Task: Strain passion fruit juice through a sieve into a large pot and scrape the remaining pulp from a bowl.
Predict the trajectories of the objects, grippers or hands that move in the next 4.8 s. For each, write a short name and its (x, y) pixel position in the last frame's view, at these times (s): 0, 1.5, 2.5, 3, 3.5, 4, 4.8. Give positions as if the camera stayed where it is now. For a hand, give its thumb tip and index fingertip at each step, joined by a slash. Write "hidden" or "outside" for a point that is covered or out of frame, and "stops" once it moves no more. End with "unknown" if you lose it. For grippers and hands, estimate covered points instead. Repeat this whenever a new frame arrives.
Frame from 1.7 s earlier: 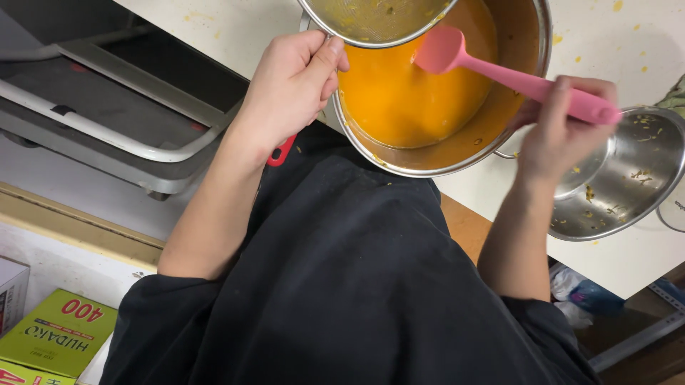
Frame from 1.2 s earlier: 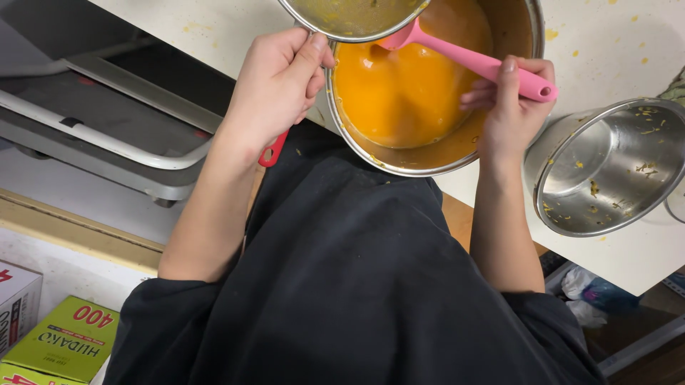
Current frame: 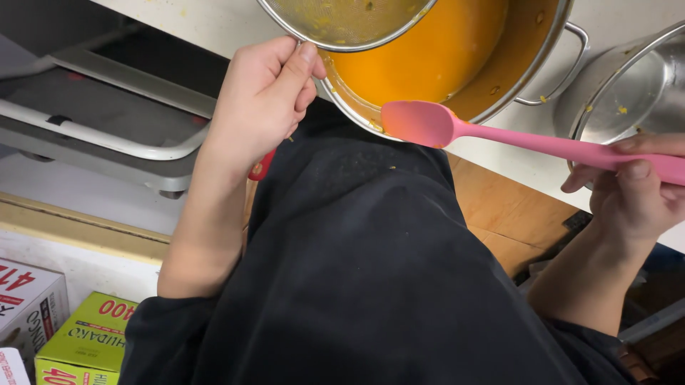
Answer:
metal sieve with red handle: (345, 15) outside outside outside outside outside outside
pink silicone spatula: (524, 141) (594, 64) outside outside outside outside outside
left hand: (310, 45)/(319, 79) (343, 60)/(342, 90) (329, 26)/(333, 61) (318, 52)/(295, 86) (369, 66)/(312, 95) (339, 3)/(312, 50) (323, 20)/(303, 68)
right hand: (638, 164)/(622, 158) (679, 167)/outside outside outside outside unknown

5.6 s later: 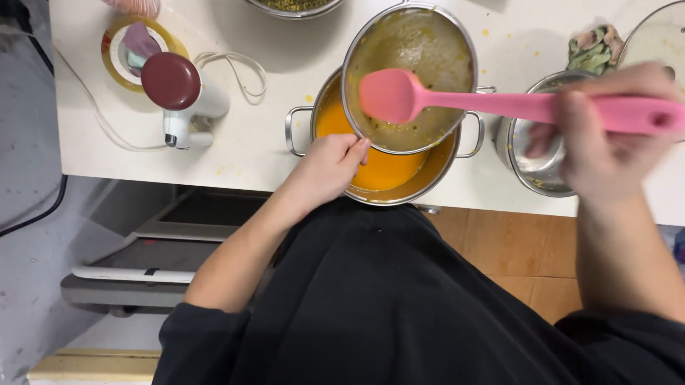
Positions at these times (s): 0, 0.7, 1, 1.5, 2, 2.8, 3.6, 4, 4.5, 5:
metal sieve with red handle: (409, 81) (401, 84) (470, 82) (485, 103) (452, 77) (372, 56) outside outside outside outside
pink silicone spatula: (498, 104) (580, 149) (553, 184) (554, 183) (520, 170) (498, 153) (499, 138) (547, 131) (529, 100) (684, 155)
left hand: (366, 139)/(359, 162) (361, 140)/(357, 164) (393, 121)/(377, 152) (411, 130)/(393, 163) (395, 115)/(379, 145) (346, 125)/(348, 146) outside outside/(262, 1) (289, 9)/outside (294, 50)/(271, 20)
right hand: (582, 87)/(589, 92) outside/(671, 202) (641, 222)/(621, 218) (575, 203)/(577, 197) (549, 183)/(552, 178) (554, 166)/(547, 167) (549, 147)/(541, 151) (649, 145)/(615, 159) (617, 99)/(603, 107) outside

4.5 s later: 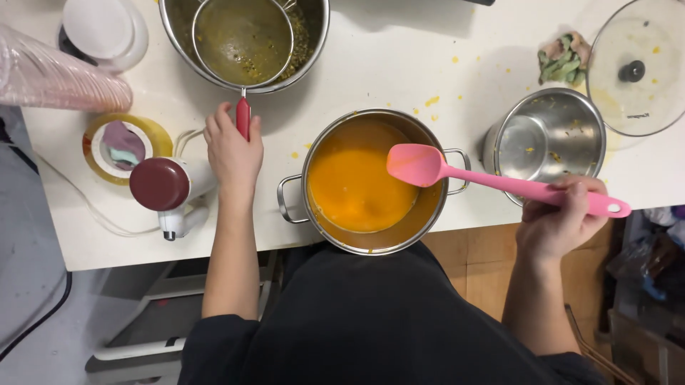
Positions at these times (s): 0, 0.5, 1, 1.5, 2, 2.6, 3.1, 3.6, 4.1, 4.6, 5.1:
metal sieve with red handle: (243, 41) (251, 36) (276, 1) (276, 12) outside outside (341, 109) stops
pink silicone spatula: (498, 182) (654, 196) (672, 231) (652, 206) (658, 189) (644, 185) (674, 214) (583, 216) (661, 159) outside outside
steel bowl with pulp residue: (547, 147) (547, 147) (547, 147) (547, 147) (547, 147) (547, 147) (547, 147) (526, 163) (585, 123) outside outside
left hand: (258, 121)/(230, 108) (269, 167)/(243, 149) (264, 81)/(257, 95) (269, 78)/(261, 87) (263, 48)/(254, 62) (269, 34)/(259, 43) (473, 188)/(471, 161) (524, 115)/(500, 126) (520, 117)/(516, 139) outside/(329, 31) outside
right hand: (577, 184)/(566, 190) outside/(683, 260) outside outside/(679, 269) outside outside outside (588, 257)/(569, 252) outside outside outside

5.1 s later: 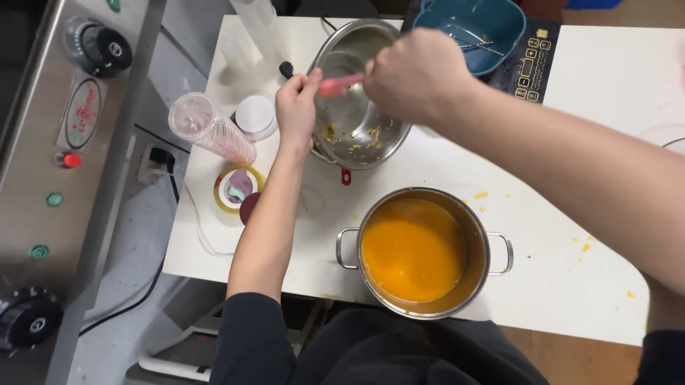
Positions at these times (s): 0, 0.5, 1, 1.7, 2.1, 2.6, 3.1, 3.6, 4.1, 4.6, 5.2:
pink silicone spatula: (351, 80) (370, 51) (358, 62) (380, 104) (380, 139) (361, 114) (395, 77) (365, 75) (377, 111) (375, 77) (387, 61)
steel bowl with pulp residue: (359, 96) (374, 95) (369, 96) (363, 99) (350, 98) (346, 85) (343, 84) (339, 86) (325, 84) (314, 86) (310, 96)
left hand: (313, 69)/(314, 93) (303, 83)/(318, 88) (303, 79)/(317, 84) (297, 80)/(309, 90) (277, 84)/(289, 99) (265, 84)/(277, 100) (269, 79)/(273, 105) (273, 76)/(278, 104) stops
right hand: (390, 85)/(405, 87) (411, 53)/(406, 46) (403, 79)/(404, 74) (407, 128)/(397, 111) (403, 161)/(391, 138) (408, 139)/(385, 120) (426, 109)/(417, 97) (407, 111)/(398, 92) (412, 119)/(402, 102) (409, 103)/(404, 87) (421, 93)/(421, 78)

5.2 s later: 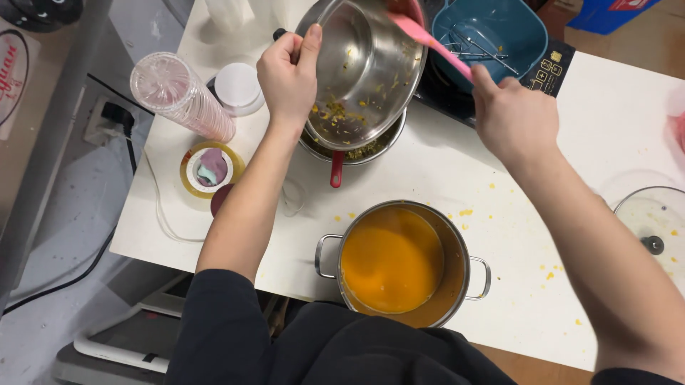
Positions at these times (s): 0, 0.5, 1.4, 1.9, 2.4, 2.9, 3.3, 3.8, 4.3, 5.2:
pink silicone spatula: (441, 50) (428, 66) (405, 84) (409, 94) (422, 139) (417, 99) (422, 118) (420, 119) (420, 146) (447, 98)
steel bowl with pulp residue: (359, 66) (363, 60) (375, 50) (394, 51) (397, 65) (380, 56) (374, 58) (366, 59) (360, 63) (359, 59)
left hand: (315, 26)/(303, 66) (314, 29)/(305, 68) (318, 44)/(302, 75) (315, 41)/(296, 72) (337, 49)/(308, 73) (336, 51)/(306, 78) (336, 55)/(304, 79) (324, 41)/(300, 74) (302, 29)/(291, 62) (295, 29)/(287, 70)
right hand: (467, 97)/(470, 81) (453, 114)/(454, 99) (437, 125)/(432, 106) (442, 121)/(442, 104) (455, 156)/(450, 141) (449, 132)/(449, 113) (449, 149)/(445, 133) (446, 154)/(443, 138) (455, 167)/(449, 152) (471, 143)/(472, 124)

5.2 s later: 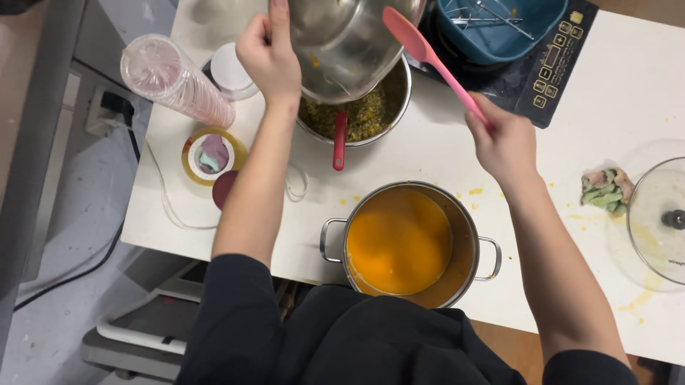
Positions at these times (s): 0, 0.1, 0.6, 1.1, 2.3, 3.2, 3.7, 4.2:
pink silicone spatula: (442, 71) (440, 51) (455, 18) (363, 62) (385, 78) (403, 90) (418, 63) (392, 93)
steel bowl with pulp residue: (348, 32) (359, 27) (378, 30) (378, 34) (377, 32) (368, 38) (372, 35) (376, 35)
left hand: (277, 2)/(272, 48) (284, 4)/(284, 53) (290, 9)/(285, 61) (284, 14)/(287, 63) (282, 9)/(289, 53) (280, 0)/(280, 36) outside/(275, 35) (291, 1)/(288, 35)
right hand: (468, 117)/(469, 97) (467, 94)/(467, 73) (464, 63)/(470, 41) (425, 77)/(425, 64) (436, 99)/(426, 80) (456, 112)/(431, 95) (454, 106)/(444, 86) (423, 130)/(419, 106)

